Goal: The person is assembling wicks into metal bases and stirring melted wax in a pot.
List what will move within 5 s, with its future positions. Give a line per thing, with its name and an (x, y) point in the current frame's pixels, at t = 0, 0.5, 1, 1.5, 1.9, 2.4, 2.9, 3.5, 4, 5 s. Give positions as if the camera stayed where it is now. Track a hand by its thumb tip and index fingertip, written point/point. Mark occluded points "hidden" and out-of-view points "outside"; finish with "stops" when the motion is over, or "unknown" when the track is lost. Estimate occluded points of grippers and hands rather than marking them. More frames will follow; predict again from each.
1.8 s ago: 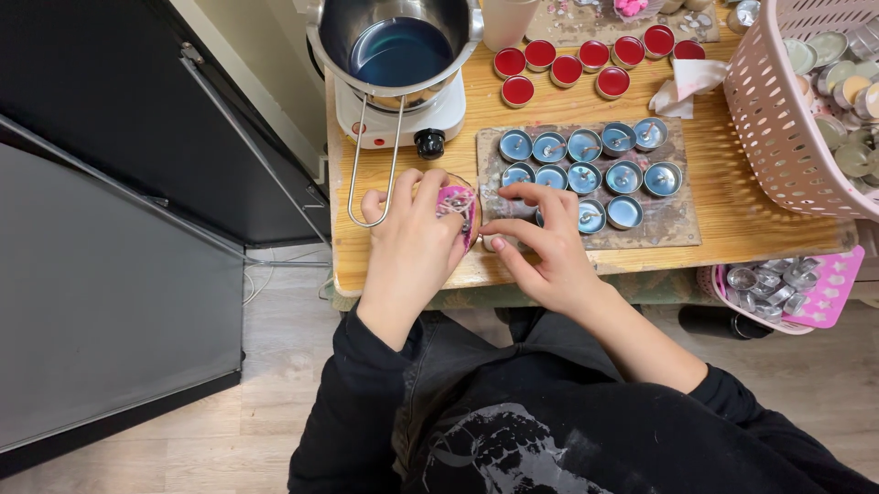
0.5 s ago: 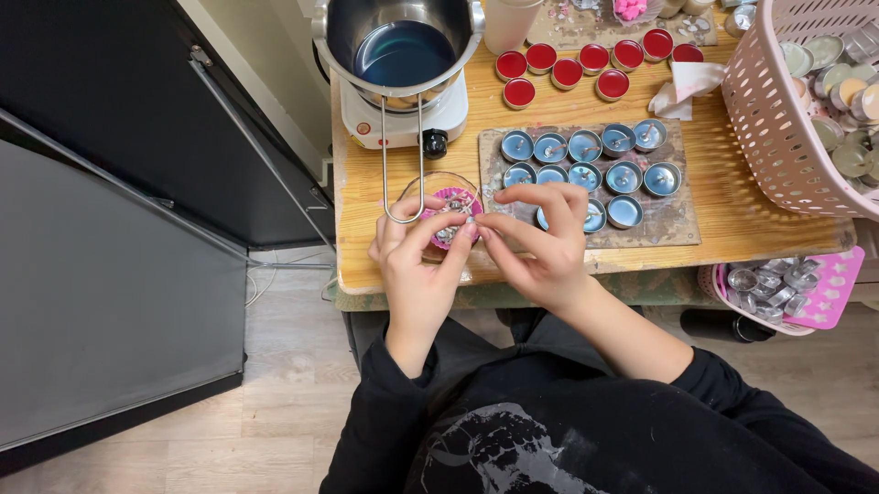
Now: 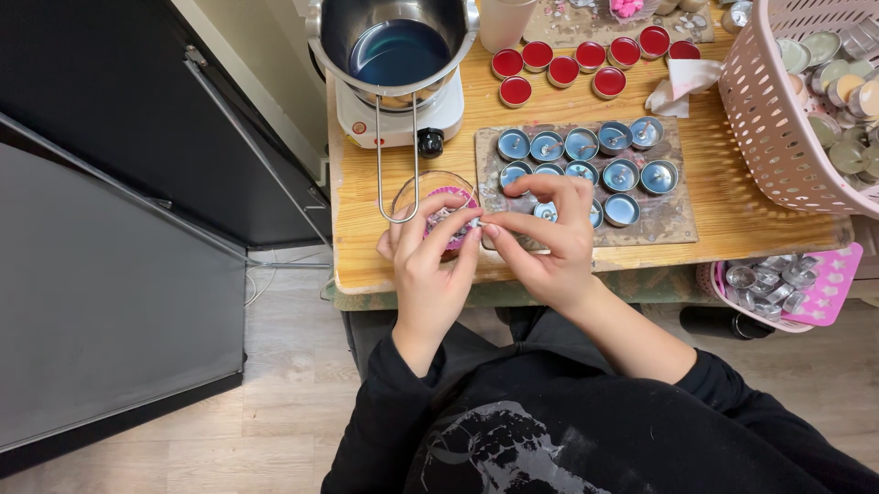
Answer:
wick with metal base: (475, 222) (481, 229) (492, 232) (621, 202) (624, 210) stops
left hand: (481, 232)/(476, 214) (484, 238)/(473, 228) (497, 240)/(487, 221) (511, 246)/(491, 210) (507, 240)/(492, 205) (505, 236)/(490, 209) (502, 238)/(488, 209) (478, 238)/(467, 227) (438, 236)/(429, 227) (414, 209)/(407, 180)
right hand: (491, 229)/(491, 215) (495, 228)/(495, 214) (506, 227)/(508, 220) (642, 198)/(650, 189) (638, 211)/(645, 201) (637, 217)/(645, 205) (638, 220)/(643, 208) (633, 218)/(647, 214) (493, 250)/(506, 237) outside

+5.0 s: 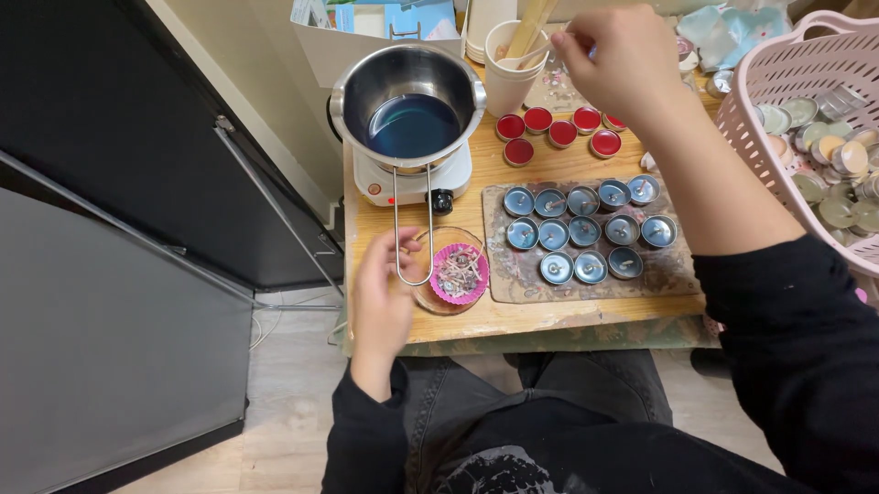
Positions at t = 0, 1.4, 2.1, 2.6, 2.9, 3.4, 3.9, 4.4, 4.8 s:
steel melting pot with wire handle: (408, 106) (408, 106) (387, 105) (380, 146) (392, 203) (418, 258) (428, 255) stops
white plastic spoon: (533, 54) (538, 48) (409, 124) (422, 149) (418, 217) (456, 274) (464, 252) (465, 257) (481, 251)
left hand: (421, 262)/(414, 233) (374, 226)/(410, 218) (397, 192)/(421, 210) (386, 251)/(401, 275) (396, 319)/(410, 343) (420, 370)/(427, 396) (430, 363)/(437, 389) (436, 361)/(443, 386) (439, 360)/(447, 385)
right hand: (562, 37)/(572, 50) (588, 42)/(597, 45) (444, 104)/(454, 92) (464, 137)/(475, 128) (466, 209)/(465, 199) (494, 267)/(510, 258) (502, 250)/(514, 246) (505, 256)/(515, 252) (526, 240)/(538, 239)

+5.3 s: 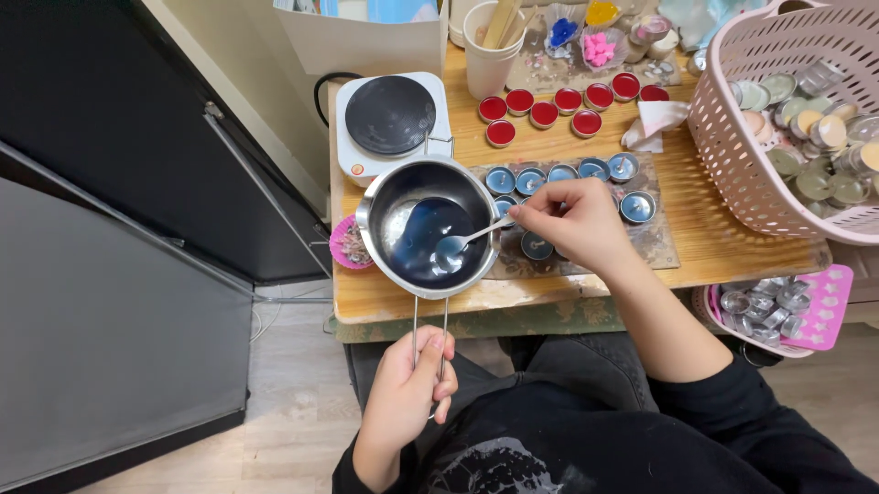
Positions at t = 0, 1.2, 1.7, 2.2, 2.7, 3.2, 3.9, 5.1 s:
steel melting pot with wire handle: (431, 226) (432, 225) (428, 228) (426, 227) (429, 225) (453, 219) (466, 215) (449, 220)
white plastic spoon: (475, 235) (505, 202) (539, 169) (535, 169) (540, 165) (514, 217) (508, 231) (567, 175)
left hand: (439, 334)/(450, 358) (438, 332)/(450, 355) (436, 334)/(448, 356) (436, 335)/(446, 356) (436, 332)/(449, 355) (454, 329)/(464, 351) (465, 326)/(475, 348) (451, 328)/(461, 351)
right hand: (515, 214)/(529, 225) (564, 174)/(562, 185) (591, 146)/(593, 163) (572, 167)/(582, 173) (591, 173)/(599, 177) (565, 210)/(571, 216) (558, 202)/(562, 218) (627, 159)/(626, 177)

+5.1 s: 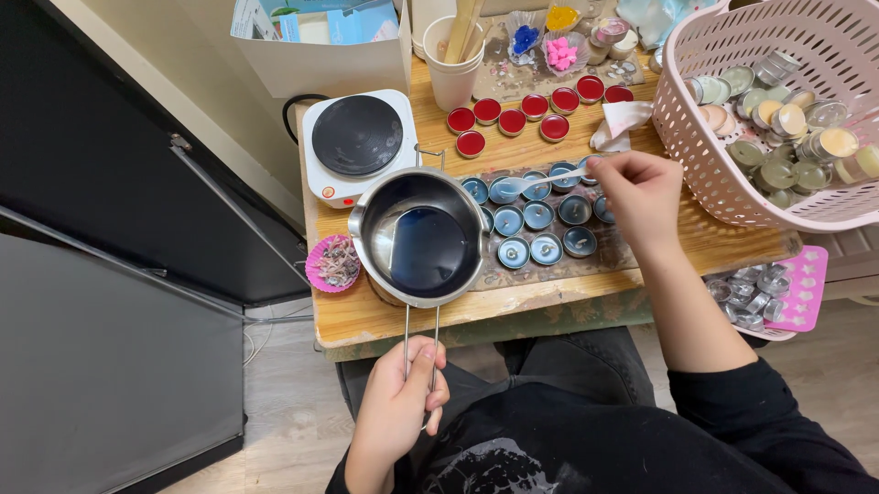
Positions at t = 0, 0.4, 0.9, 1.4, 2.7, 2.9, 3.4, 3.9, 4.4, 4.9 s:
steel melting pot with wire handle: (419, 237) (420, 237) (426, 237) (443, 227) (468, 216) (468, 216) (446, 223) (448, 224) (456, 221) (476, 211)
white plastic spoon: (536, 181) (535, 184) (532, 189) (507, 228) (514, 227) (527, 214) (565, 183) (570, 180) (569, 179) (537, 211)
left hand: (430, 345)/(442, 368) (431, 349)/(443, 370) (435, 348)/(447, 369) (448, 338)/(459, 361) (467, 329)/(475, 350) (467, 328)/(475, 349) (449, 336)/(461, 357) (449, 338)/(462, 360) (456, 334)/(467, 356) (473, 324)/(482, 347)
right hand: (593, 162)/(594, 179) (575, 183)/(584, 189) (592, 189)/(596, 195) (558, 219)/(562, 225) (574, 205)/(573, 223) (594, 194)/(590, 214) (627, 173)/(623, 194) (610, 190)/(617, 197) (628, 195)/(631, 203) (589, 215)/(596, 226)

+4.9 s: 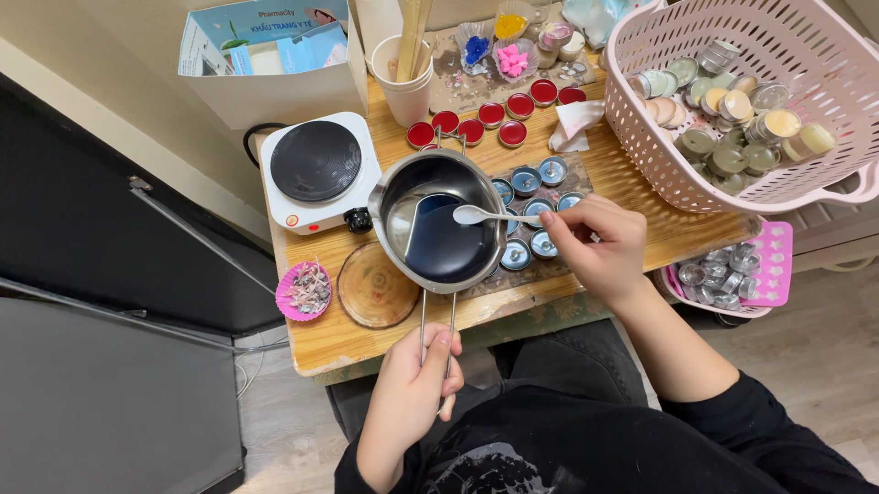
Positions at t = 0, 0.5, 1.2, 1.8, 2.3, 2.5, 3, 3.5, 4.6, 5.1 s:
steel melting pot with wire handle: (438, 221) (454, 211) (464, 206) (438, 211) (439, 213) (437, 213) (454, 205) (468, 202) (466, 200) (458, 204)
white plastic spoon: (496, 215) (494, 230) (529, 202) (554, 179) (555, 180) (556, 182) (528, 201) (507, 222) (564, 189) (585, 180)
left hand: (446, 333)/(457, 355) (458, 324)/(469, 345) (466, 315)/(477, 337) (445, 323)/(456, 345) (444, 325)/(456, 348) (444, 324)/(455, 346) (459, 315)/(470, 337) (470, 313)/(480, 337) (469, 310)/(478, 333) (462, 316)/(471, 338)
right hand: (545, 215)/(553, 225) (547, 207)/(548, 227) (589, 182)/(587, 204) (613, 171)/(607, 192) (595, 193)/(602, 202) (597, 194)/(605, 200) (587, 206)/(591, 214) (561, 213)/(562, 226) (629, 182)/(622, 203) (646, 184)/(636, 201)

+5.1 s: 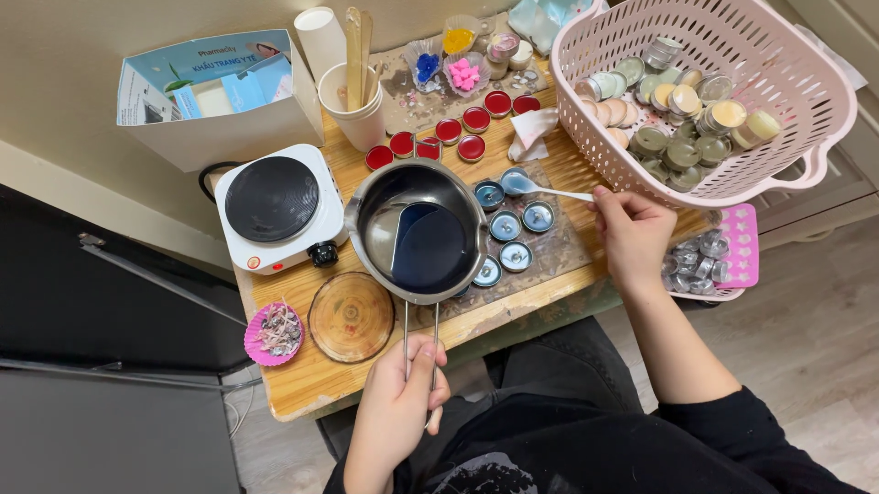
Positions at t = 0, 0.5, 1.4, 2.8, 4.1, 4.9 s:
steel melting pot with wire handle: (416, 231) (417, 233) (405, 239) (335, 275) (306, 286) (310, 283)
white plastic spoon: (543, 189) (545, 183) (515, 197) (396, 267) (433, 239) (427, 239)
left hand: (432, 344)/(443, 364) (430, 345)/(442, 368) (421, 353)/(435, 374) (375, 385)/(392, 399) (351, 398)/(373, 410) (356, 397)/(376, 408)
right hand: (601, 189)/(593, 206) (588, 196)/(592, 207) (573, 207)/(577, 216) (435, 229)/(445, 247) (479, 216)/(485, 228) (472, 238)/(481, 243)

